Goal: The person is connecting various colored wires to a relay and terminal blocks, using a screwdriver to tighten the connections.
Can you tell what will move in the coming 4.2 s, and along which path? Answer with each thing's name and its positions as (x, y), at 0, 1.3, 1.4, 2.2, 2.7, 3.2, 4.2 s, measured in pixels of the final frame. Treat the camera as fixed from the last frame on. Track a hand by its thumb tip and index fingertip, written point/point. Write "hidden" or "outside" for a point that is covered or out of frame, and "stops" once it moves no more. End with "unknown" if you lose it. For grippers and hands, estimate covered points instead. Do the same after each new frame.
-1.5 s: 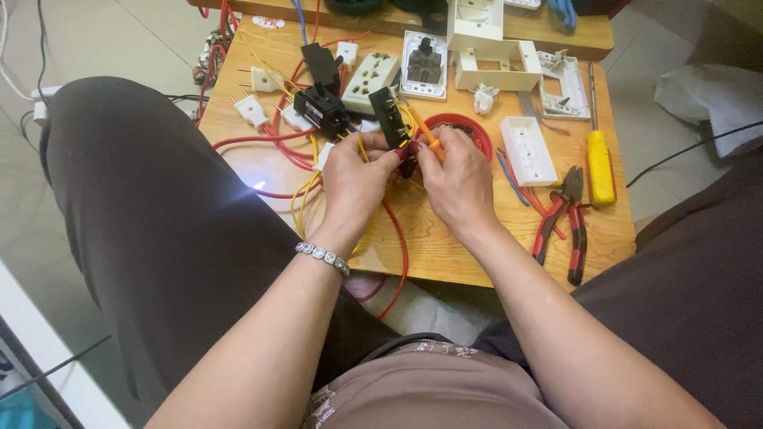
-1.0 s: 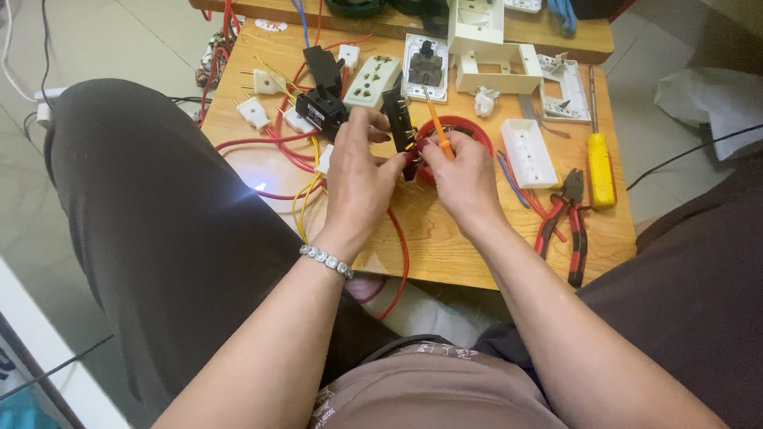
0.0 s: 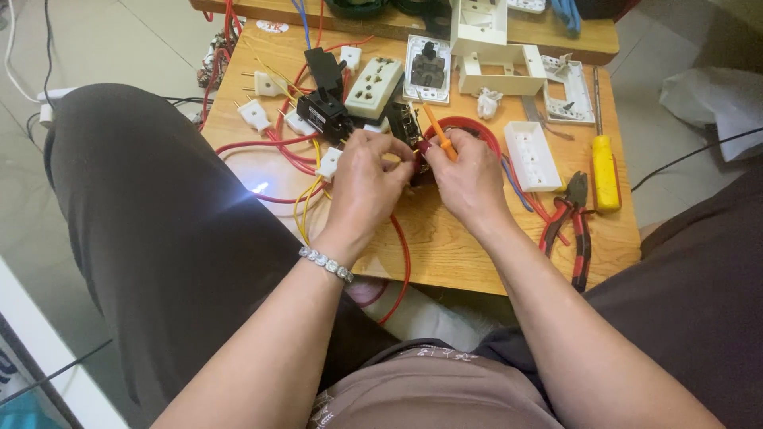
small orange screwdriver: (440, 132) (482, 117) (477, 123) (462, 141) (456, 144) (468, 140) (460, 143)
left hand: (409, 169)/(411, 160) (424, 164)/(414, 139) (425, 161)/(415, 137) (402, 138)/(401, 134) (393, 133)/(388, 140) (394, 133)/(395, 132) (390, 135)/(393, 124)
right hand: (432, 150)/(428, 149) (460, 132)/(458, 133) (460, 140)/(455, 146) (433, 133)/(434, 140) (424, 139)/(427, 144) (441, 131)/(442, 144) (432, 133)/(432, 146)

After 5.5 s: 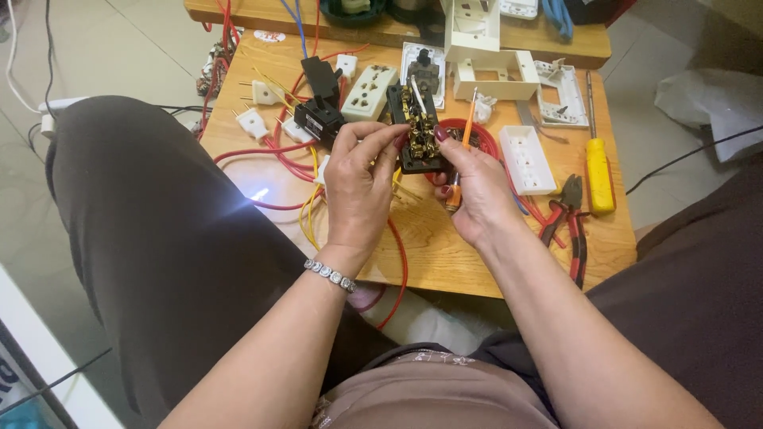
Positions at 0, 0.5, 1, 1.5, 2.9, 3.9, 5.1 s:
black socket block with brass terminals: (420, 129) (416, 135) (414, 136) (402, 131) (405, 133) stops
small orange screwdriver: (465, 143) (466, 143) (462, 149) (456, 137) (438, 163) stops
left hand: (396, 139)/(408, 126) (396, 144)/(404, 135) (394, 149)/(400, 143) (405, 156)/(400, 134) (386, 163)/(404, 142) (388, 167)/(408, 151) (389, 168)/(408, 152)
right hand: (438, 133)/(444, 148) (437, 136)/(439, 149) (431, 141)/(433, 148) (456, 144)/(456, 144) (460, 176)/(447, 168) (462, 178)/(466, 179) (456, 178)/(460, 170)

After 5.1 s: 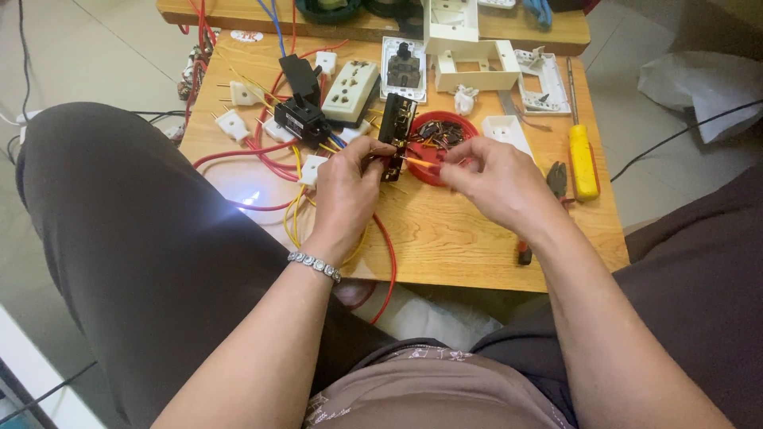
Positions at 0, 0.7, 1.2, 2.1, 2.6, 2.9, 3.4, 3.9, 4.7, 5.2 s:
black socket block with brass terminals: (395, 136) (394, 138) (398, 138) (391, 139) (387, 136) (386, 139) (385, 137) (392, 139) (369, 130) (371, 117)
small orange screwdriver: (428, 164) (429, 165) (429, 170) (423, 171) (419, 170) (416, 173) (419, 177) (420, 177) (398, 151) (428, 160)
left hand: (376, 167)/(395, 151) (376, 166)/(397, 151) (380, 166)/(399, 152) (386, 153)/(381, 131) (380, 149)/(379, 128) (381, 152)/(377, 129) (380, 152)/(376, 130) (385, 155)/(382, 134) (363, 138)/(356, 130) (345, 122)/(363, 126)
right hand: (443, 175)/(448, 168) (450, 169)/(451, 181) (452, 177)/(444, 185) (440, 186)/(422, 171) (437, 183)/(421, 170) (427, 183)/(418, 174) (429, 180)/(422, 175) (434, 186)/(419, 179) (410, 163)/(399, 155) (391, 179)/(397, 163)

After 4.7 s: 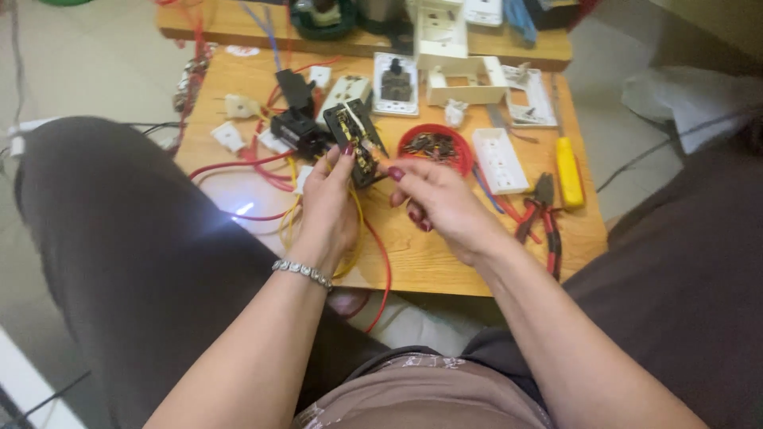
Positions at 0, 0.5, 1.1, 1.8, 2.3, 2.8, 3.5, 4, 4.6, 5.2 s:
black socket block with brass terminals: (356, 142) (358, 130) (365, 142) (345, 140) (347, 153) (371, 159) (372, 161) (372, 160) (375, 157) (392, 166)
small orange screwdriver: (384, 162) (413, 171) (392, 193) (428, 160) (437, 154) (431, 150) (406, 153) (395, 163) (404, 164) (431, 159)
yellow wire with white plug: (297, 206) (293, 209) (295, 207) (390, 236) (397, 238) (412, 245) (402, 250) (395, 252) (389, 266) (297, 213)
left hand: (350, 150)/(344, 142) (333, 136)/(350, 138) (349, 144)/(349, 141) (310, 137)/(348, 148) (324, 137)/(357, 145) (329, 152)/(370, 159) (319, 156)/(366, 163) (311, 154)/(364, 158) (315, 132)/(366, 149) (371, 138)/(374, 134)
right hand: (396, 174)/(386, 167) (378, 190)/(384, 173) (355, 197)/(361, 188) (402, 148)/(398, 157) (410, 148)/(411, 157) (402, 172)/(404, 166) (388, 177)/(392, 176) (376, 184)/(385, 185) (377, 182)/(379, 180) (410, 155)/(409, 166)

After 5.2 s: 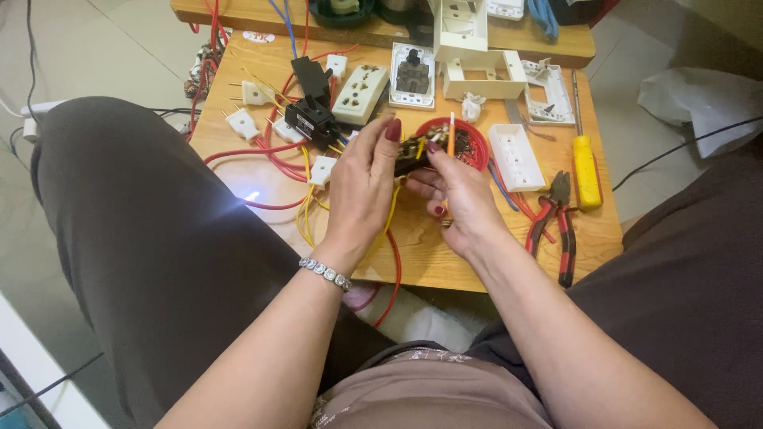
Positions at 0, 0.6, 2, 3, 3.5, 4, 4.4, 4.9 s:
black socket block with brass terminals: (411, 155) (427, 142) (410, 130) (413, 129) stops
small orange screwdriver: (451, 150) (460, 175) (434, 164) (445, 175) (438, 170) (440, 165) stops
yellow wire with white plug: (314, 198) (314, 202) (296, 187) stops
left hand: (395, 124)/(395, 121) (416, 168)/(415, 156) (372, 142)/(385, 131) (380, 141)/(391, 135) (383, 139)/(394, 137) stops
right hand: (430, 144)/(427, 156) (440, 143)/(437, 160) (448, 176)/(439, 158) (451, 170)/(439, 176) (447, 188)/(434, 167) (455, 184)/(442, 167) (452, 181)/(443, 166) (464, 180)/(445, 166)

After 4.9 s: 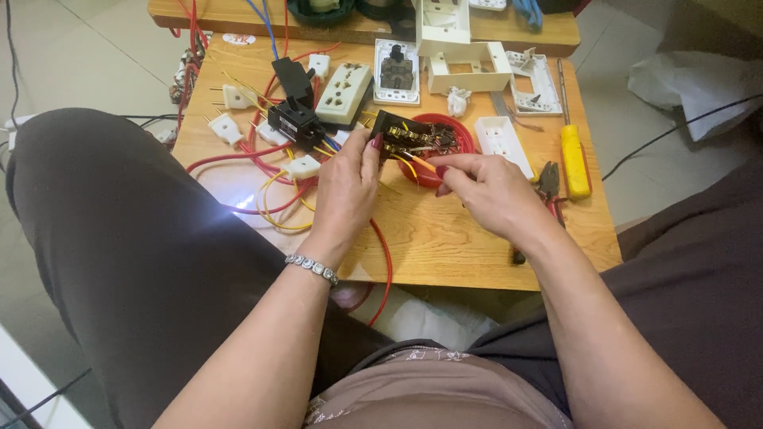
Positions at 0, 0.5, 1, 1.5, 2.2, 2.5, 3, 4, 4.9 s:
black socket block with brass terminals: (401, 135) (402, 136) (404, 135) (403, 135) (407, 130) (412, 131) (414, 144) (422, 150) (426, 154)
small orange screwdriver: (429, 166) (437, 174) (449, 156) (440, 151) (455, 130) (459, 131) (452, 141) (461, 138) (468, 130)
yellow wire with white plug: (279, 189) (279, 189) (279, 189) (279, 191) (286, 200) stops
left hand: (372, 141)/(383, 141) (373, 144)/(384, 144) (381, 145)/(389, 141) (379, 144)/(387, 141) (382, 135)/(392, 134) (386, 137)/(397, 134) (396, 145)/(403, 151) (402, 154)/(400, 158) (406, 156)/(405, 161)
right hand: (450, 180)/(431, 167) (441, 191)/(430, 165) (428, 181)/(435, 181) (436, 165)/(430, 159) (444, 148)/(449, 146) (443, 158)/(445, 163) (438, 158)/(439, 161) (438, 154)/(442, 155) (441, 150)/(447, 152)

